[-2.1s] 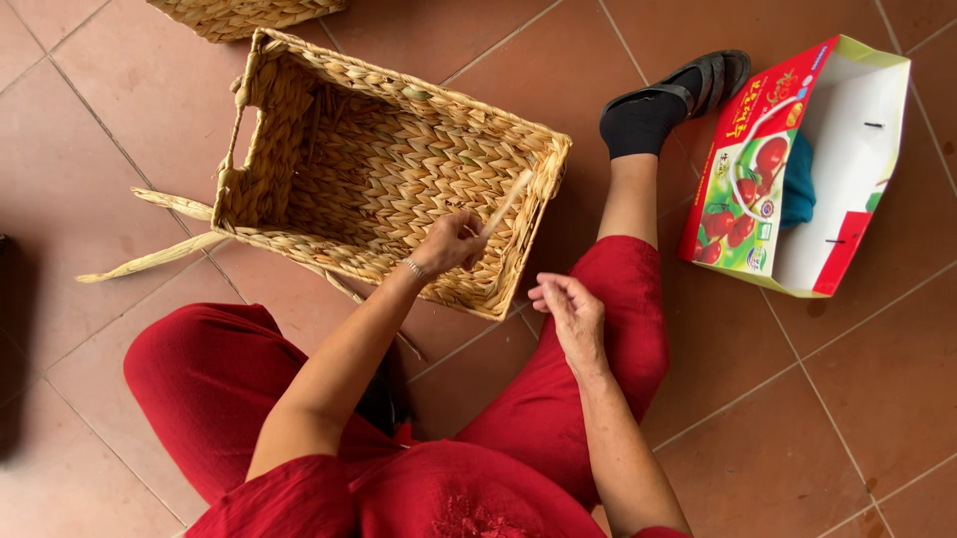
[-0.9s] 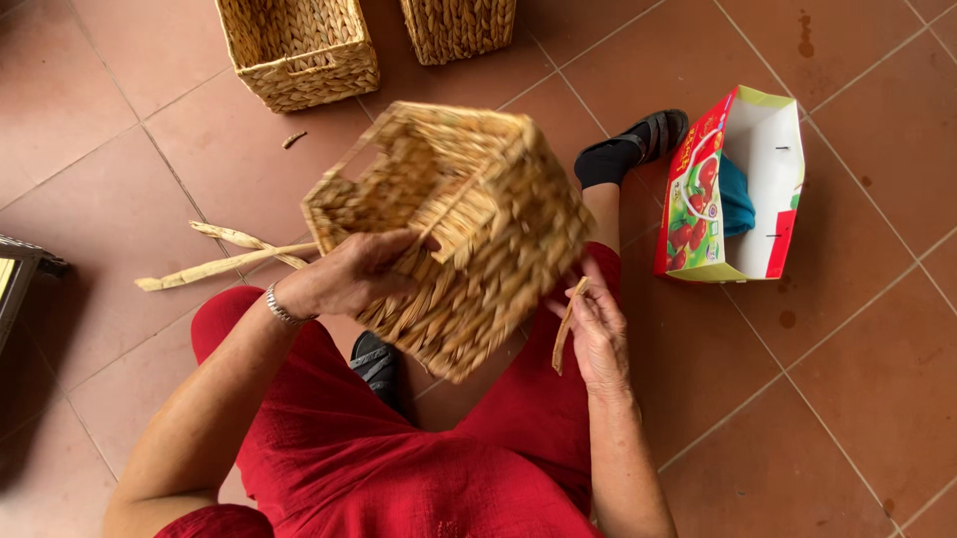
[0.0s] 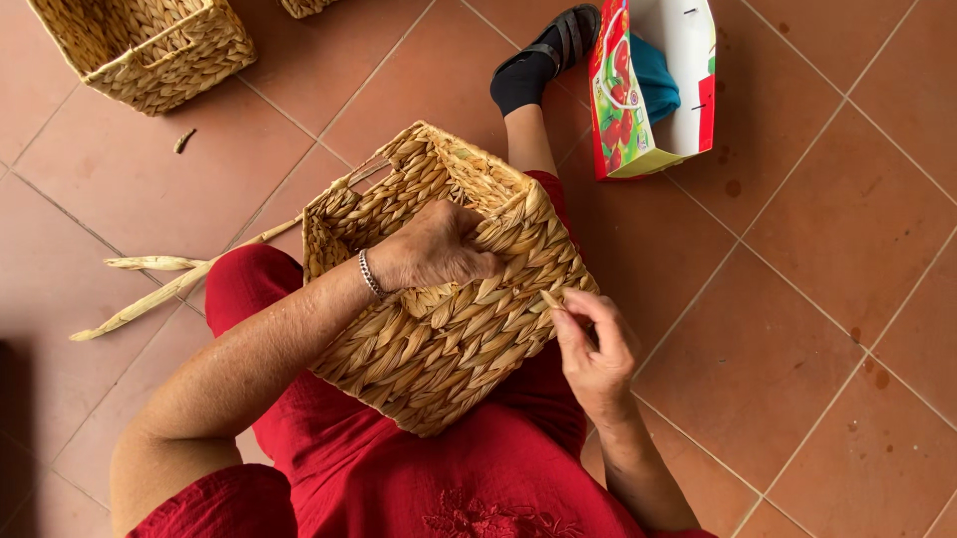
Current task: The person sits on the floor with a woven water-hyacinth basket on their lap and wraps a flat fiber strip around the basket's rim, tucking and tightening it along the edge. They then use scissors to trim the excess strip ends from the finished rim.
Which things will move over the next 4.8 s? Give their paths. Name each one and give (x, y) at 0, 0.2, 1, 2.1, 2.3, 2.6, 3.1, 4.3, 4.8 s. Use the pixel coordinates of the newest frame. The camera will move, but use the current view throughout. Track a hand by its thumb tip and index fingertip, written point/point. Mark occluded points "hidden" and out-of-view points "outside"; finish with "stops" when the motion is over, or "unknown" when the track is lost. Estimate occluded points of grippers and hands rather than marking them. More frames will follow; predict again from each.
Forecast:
short flat fiber strip: (553, 302) (517, 277) (505, 275) (550, 314) (509, 289) (490, 264) (501, 268) (497, 268) (498, 309)
left hand: (495, 265)/(487, 254) (496, 266)/(491, 247) (469, 252)/(490, 264) (473, 261)/(478, 276) (486, 279)/(488, 285) (489, 286)/(482, 240) (484, 263)/(498, 252) (483, 287)/(502, 270) (479, 269)/(497, 269)
right hand: (561, 310)/(570, 292) (522, 289)/(522, 272) (511, 286)/(511, 269) (552, 328)/(550, 304) (517, 302)/(530, 303) (495, 271)/(513, 281) (521, 284)/(536, 285) (490, 298)/(501, 290) (516, 338)/(518, 345)

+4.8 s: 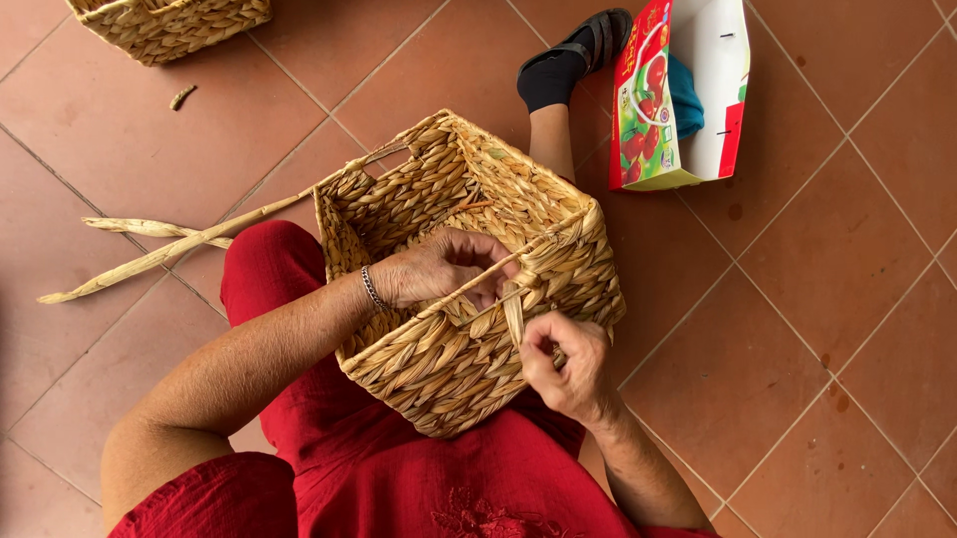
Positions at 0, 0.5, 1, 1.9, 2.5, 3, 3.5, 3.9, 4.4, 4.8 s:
short flat fiber strip: (514, 315) (501, 339) (499, 334) (502, 288) (497, 292) (486, 282) (498, 288) (498, 292) (499, 339) (501, 322)
left hand: (498, 273)/(514, 273) (499, 304)/(502, 298) (499, 315)/(498, 310) (486, 268)/(492, 290) (483, 263)/(482, 251) (471, 278)/(480, 267) (491, 294)/(499, 282) (483, 292)/(499, 282) (475, 340)/(502, 304) (470, 328)/(489, 305)
right hand: (531, 346)/(533, 354) (527, 351)/(524, 370) (490, 354)/(504, 368) (542, 289)/(541, 284) (506, 322)/(502, 304) (505, 325)/(507, 304) (505, 326)/(515, 306) (508, 318)/(517, 320) (510, 383)/(514, 388) (497, 344)/(507, 356)

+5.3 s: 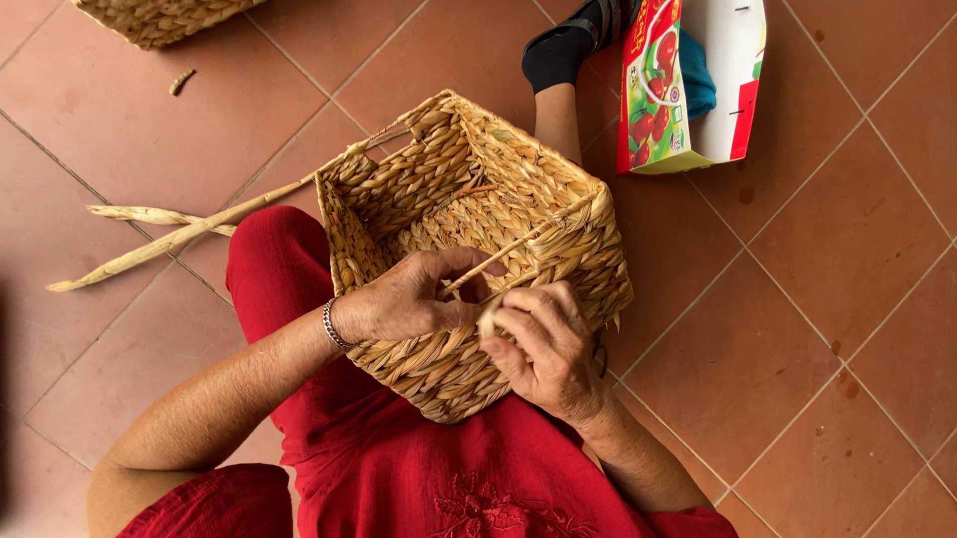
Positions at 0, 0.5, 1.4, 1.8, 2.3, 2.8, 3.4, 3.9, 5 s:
short flat fiber strip: (489, 315) (481, 291) (477, 299) (480, 298) (483, 301) (486, 302) (495, 322) (482, 293) (484, 302)
left hand: (478, 313)/(503, 272) (447, 282)/(491, 259) (482, 296)/(501, 278) (474, 273)/(486, 270) (481, 292)/(490, 276) (477, 294)/(500, 270) (479, 306)/(504, 275) (443, 286)/(486, 269) (469, 311)/(487, 294)
right hand: (487, 335)/(496, 318) (482, 316)/(488, 281) (512, 325)/(495, 305) (510, 328)/(494, 303) (503, 321)/(499, 304) (486, 317)/(500, 304) (501, 344)/(512, 346) (501, 319)/(484, 297) (503, 332)/(491, 308)

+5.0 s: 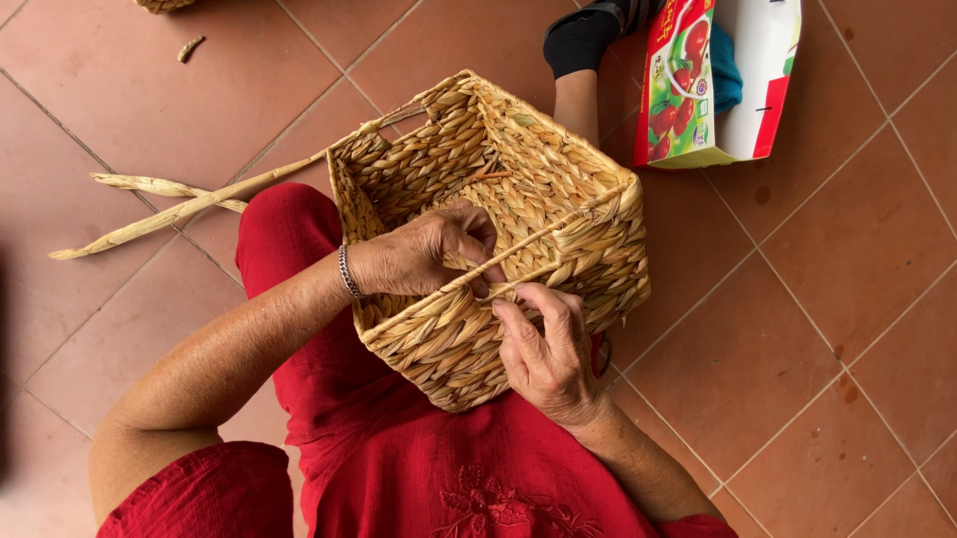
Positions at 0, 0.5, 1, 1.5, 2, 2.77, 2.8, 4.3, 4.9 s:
woven water-hyacinth basket: (484, 241) (485, 240) (486, 240) (487, 239) (489, 240) (484, 242) (485, 242) (481, 241) (455, 237)
left hand: (479, 300)/(498, 283) (483, 278)/(494, 275) (489, 293)/(502, 278) (484, 267)/(507, 270) (486, 308)/(498, 299) (472, 290)/(471, 284) (472, 290)/(472, 286) (467, 342)/(485, 291) (410, 295)/(453, 255)
right hand: (513, 322)/(503, 298) (505, 322)/(502, 301) (500, 312)/(510, 297) (502, 306)/(512, 303) (499, 324)/(505, 317) (555, 333)/(553, 326) (549, 336)/(546, 329) (553, 326)/(645, 271) (530, 320)/(606, 267)

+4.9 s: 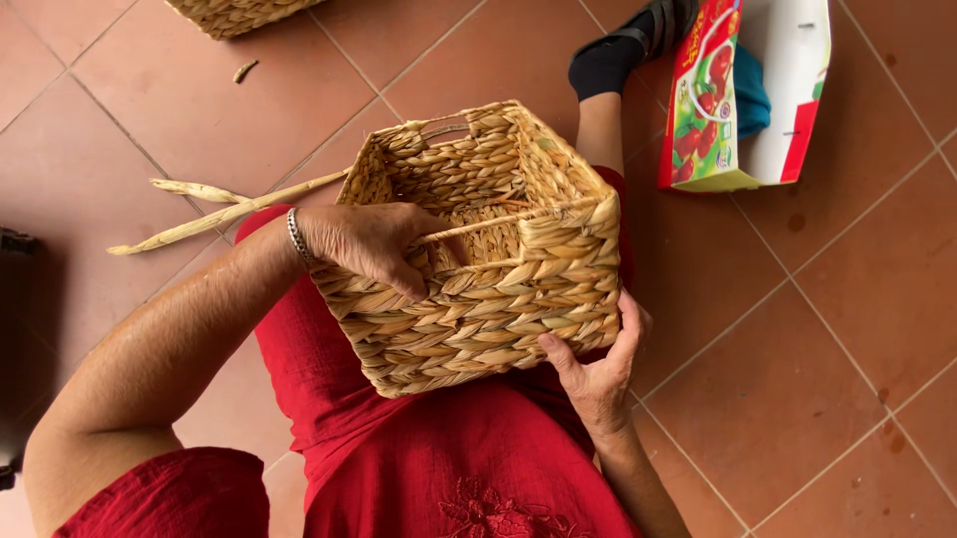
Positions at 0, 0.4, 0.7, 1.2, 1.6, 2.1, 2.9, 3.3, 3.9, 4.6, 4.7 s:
woven water-hyacinth basket: (471, 250) (474, 251) (470, 248) (474, 246) (483, 237) (486, 238) (467, 238) (463, 237) (469, 194) (406, 101) (417, 108)
left hand: (423, 303)/(468, 267) (466, 299)/(485, 290) (490, 283)/(509, 236) (516, 265)/(514, 247) (372, 222)/(363, 148) (397, 270)/(352, 210) (357, 252)/(335, 211) (332, 235)/(317, 195) (318, 148)/(316, 124) (269, 63)/(275, 36) (264, 100)/(292, 73)
right hand: (542, 336)/(621, 286) (536, 335)/(623, 280) (530, 323)/(617, 268) (535, 312)/(618, 258) (543, 306)/(625, 250) (587, 290)/(630, 229) (588, 244)/(615, 199) (595, 218)/(624, 159) (591, 110)/(579, 106) (649, 305)/(648, 306) (622, 331)/(627, 337)

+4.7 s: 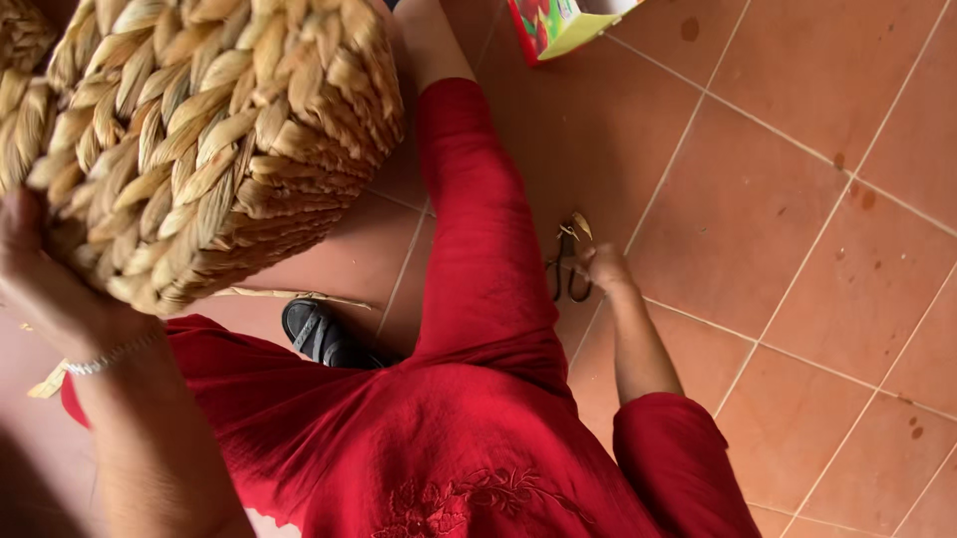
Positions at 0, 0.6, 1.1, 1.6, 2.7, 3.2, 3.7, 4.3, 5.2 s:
woven water-hyacinth basket: (194, 134) (225, 112) (225, 112) (225, 112) (423, 204) (410, 204) (400, 208) (403, 208) (407, 185)
dark metal scissors: (568, 263) (580, 252) (465, 318) (460, 298) (595, 286) (606, 268) (590, 264) (564, 265) (546, 264)
small fiber scrap: (570, 230) (505, 252) (448, 271) hidden (46, 208) stops
left hand: (30, 210)/(54, 158) (151, 268)/(37, 264) (400, 351)/(370, 281) (109, 328)/(44, 316) (437, 241)/(453, 206) (464, 237)/(474, 216) (445, 225)/(459, 217) (463, 187)/(482, 194) (327, 185)/(404, 206)
right hand: (566, 231)/(573, 233) (560, 237)/(572, 236) (565, 314)/(444, 320) (502, 338)/(441, 271) (603, 305)/(595, 257) (602, 290)/(604, 247) (591, 289)/(586, 247) (570, 286)/(557, 240) (551, 294)/(540, 235)

